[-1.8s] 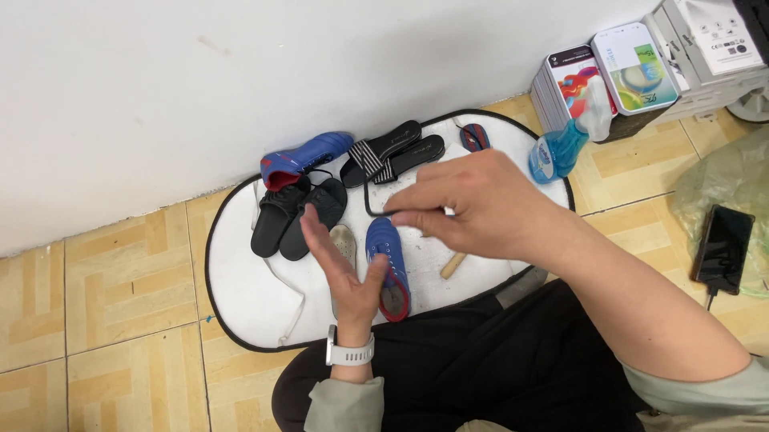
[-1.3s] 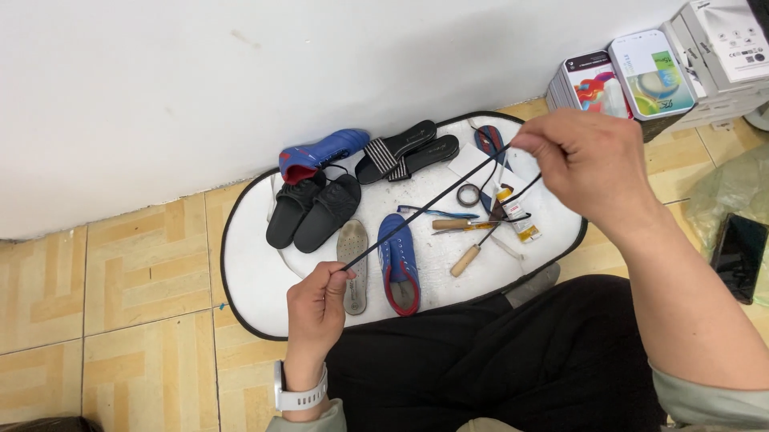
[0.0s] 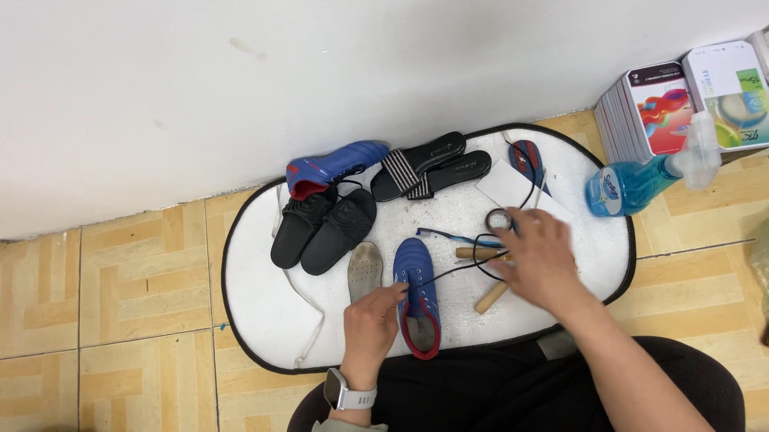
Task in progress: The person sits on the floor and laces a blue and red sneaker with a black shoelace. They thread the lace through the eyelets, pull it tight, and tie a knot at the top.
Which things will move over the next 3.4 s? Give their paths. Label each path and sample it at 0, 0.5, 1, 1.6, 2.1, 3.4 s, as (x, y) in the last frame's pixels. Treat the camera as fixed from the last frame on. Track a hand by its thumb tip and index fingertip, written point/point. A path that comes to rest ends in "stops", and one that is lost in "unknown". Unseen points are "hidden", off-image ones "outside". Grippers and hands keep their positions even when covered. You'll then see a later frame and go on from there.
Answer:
blue and red sneaker: (417, 295) (417, 295) (418, 297) (436, 295) stops
black shoelace: (478, 258) (495, 254) (496, 256) stops
left hand: (388, 301)/(406, 289) (412, 286)/(413, 287) (404, 284)/(399, 272) (418, 281)/(417, 269) (417, 284)/(414, 274) (416, 274)/(419, 273)
right hand: (488, 263)/(493, 229) (422, 284)/(415, 290) (423, 279)/(420, 282) (430, 271)/(435, 278) (426, 270)/(427, 274) (429, 272)/(426, 272)

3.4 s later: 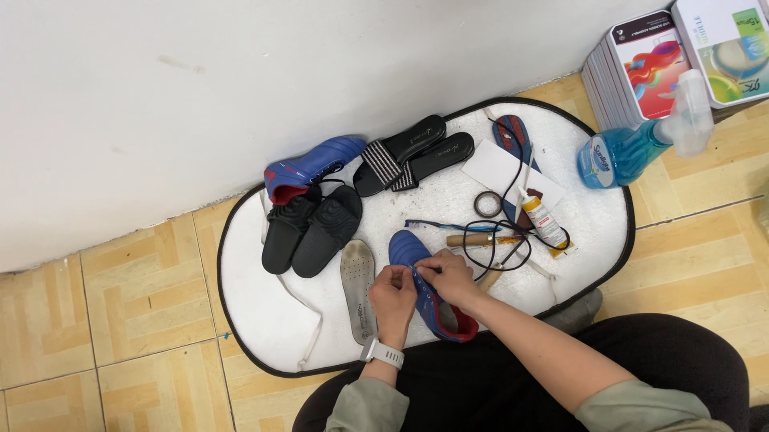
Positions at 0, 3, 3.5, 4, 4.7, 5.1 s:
black shoelace: (490, 240) hidden (356, 333) (387, 285) (395, 279) (397, 278)
yellow and white glue tube: (543, 222) (472, 306) (578, 208) (577, 195) stops
right hand: (418, 267)/(416, 267) (479, 316)/(474, 303) (560, 218)/(583, 204) (511, 222)/(513, 220) (504, 216)/(514, 215) (490, 221)/(507, 219)

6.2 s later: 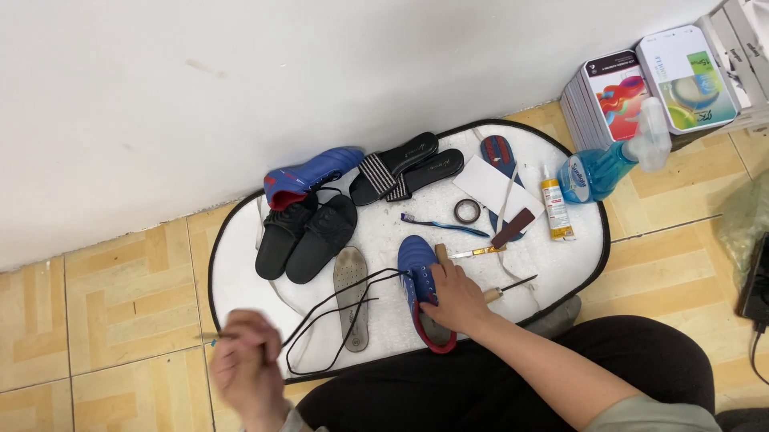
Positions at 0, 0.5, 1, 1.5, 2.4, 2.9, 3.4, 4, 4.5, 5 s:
black shoelace: (348, 288) (339, 259) (339, 311) (338, 310) (337, 310) (334, 312) (335, 310) (335, 309) (340, 310) (345, 310)
left hand: (265, 329)/(270, 346) (227, 290)/(239, 290) (422, 280)/(427, 280) (422, 283)/(426, 281) (421, 278)/(425, 277) (419, 278)/(422, 277) (417, 280)/(422, 279) (422, 274)/(425, 274) (426, 269)/(424, 268) (423, 288)/(396, 276)
right hand: (424, 305)/(431, 270) (430, 293)/(424, 269) (435, 285)/(428, 273) (442, 277)/(429, 268) (440, 280)/(428, 270) (439, 282)/(424, 271) (437, 278)/(424, 269) (439, 277)/(427, 268) (435, 269)/(430, 265) (439, 263)/(441, 262)

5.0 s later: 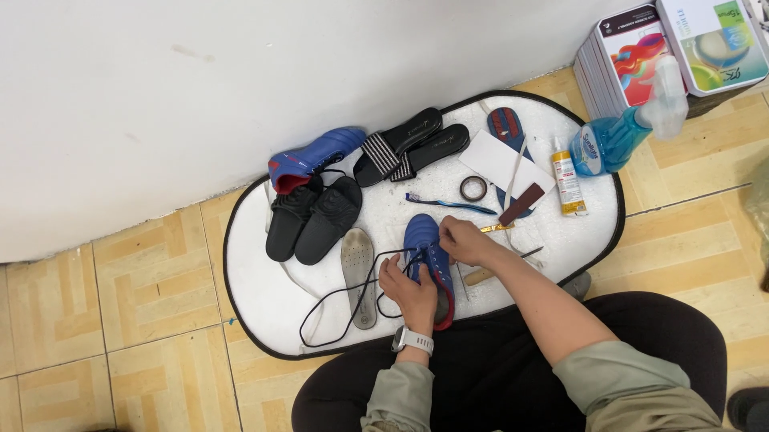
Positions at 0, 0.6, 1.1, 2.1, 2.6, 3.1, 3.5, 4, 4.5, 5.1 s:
blue and red sneaker: (434, 270) (424, 278) (426, 277) (425, 292) (425, 292) (425, 292) (425, 292) (421, 278) stops
black shoelace: (348, 288) (431, 246) (439, 257) (383, 280) (357, 383) (356, 362) (397, 315) (373, 195) (379, 187) (364, 201)
left hand: (425, 266)/(398, 254) (403, 270)/(391, 268) (406, 267)/(396, 266) (277, 285)/(295, 274) (195, 301)/(265, 275) (225, 185)/(285, 166) (318, 190)/(329, 198) (294, 186)/(310, 209) (302, 164)/(326, 174) (256, 182)/(297, 194)
right hand: (441, 241)/(443, 240) (683, 147)/(681, 143) outside/(758, 216) (462, 217)/(441, 230) (362, 238)/(337, 258) (337, 230)/(325, 242) (338, 211)/(342, 228) (415, 258)/(412, 256) (427, 242)/(424, 243) (420, 252)/(420, 261)

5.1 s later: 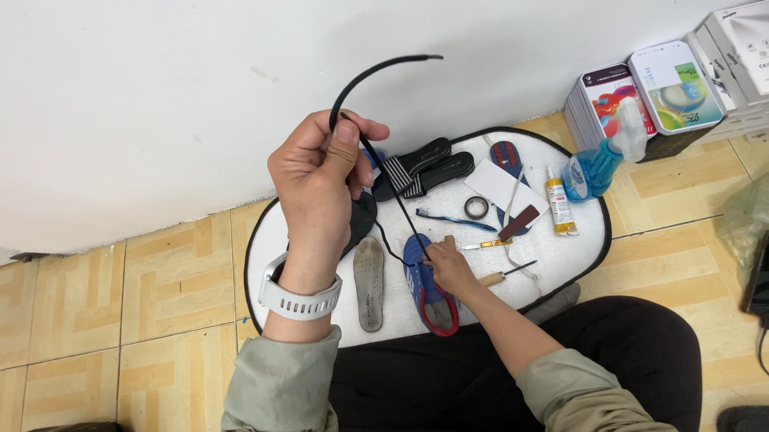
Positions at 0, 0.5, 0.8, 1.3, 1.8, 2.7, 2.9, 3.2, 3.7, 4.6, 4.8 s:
black shoelace: (390, 188) (380, 201) (376, 188) (372, 185) (366, 189) (357, 193) (357, 206) (425, 238) (442, 246) stops
left hand: (348, 118)/(370, 129) (355, 122)/(382, 114) (320, 112)/(354, 117) (312, 102)/(342, 105) (304, 94)/(336, 102) (297, 94)/(333, 102) (297, 102)/(334, 112) (207, 168)/(236, 158) (408, 275)/(411, 277) (422, 277)/(425, 278) (421, 276)/(423, 276)
right hand: (430, 256)/(430, 264) (423, 264)/(422, 258) (418, 265)/(422, 271) (426, 256)/(422, 258) (431, 258)/(426, 256) (393, 257)/(385, 235) (384, 230)/(380, 230) (420, 172)/(432, 183) (429, 275)/(428, 267) (437, 268)/(433, 264) (436, 268)/(432, 264)

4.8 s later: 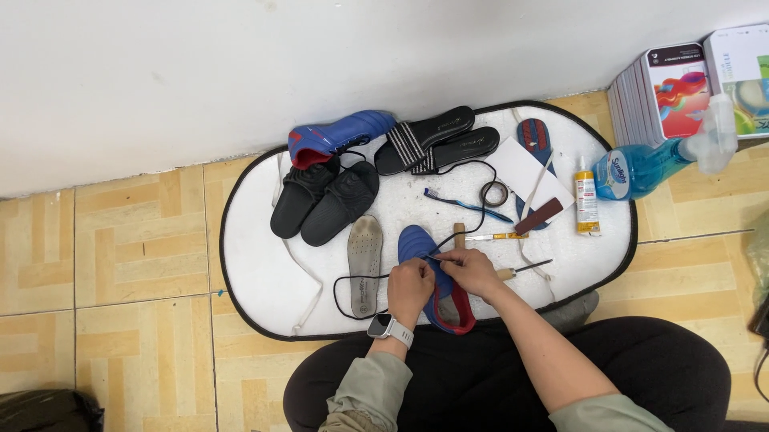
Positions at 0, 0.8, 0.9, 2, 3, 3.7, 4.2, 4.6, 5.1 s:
blue and red sneaker: (437, 281) (437, 283) (439, 282) (428, 278) (476, 279) (439, 265) (437, 263) (451, 248) (444, 249)
black shoelace: (447, 241) (445, 239) (446, 238) (512, 257) (497, 251) (620, 223) (646, 228) (573, 208) (528, 247)
left hand: (424, 269)/(426, 268) (426, 266)/(426, 266) (427, 264)/(426, 263) (413, 277)/(386, 261) (456, 277)/(460, 271) (411, 273)/(404, 254) (413, 271)/(407, 252) (429, 267)/(423, 243) (425, 265)/(423, 238)
right hand: (443, 262)/(438, 256) (437, 256)/(433, 253) (435, 252)/(431, 252) (767, 273)/(768, 281) (504, 192)/(488, 209) (732, 161)/(714, 140) outside (484, 246)/(476, 251) (445, 257)/(440, 259)

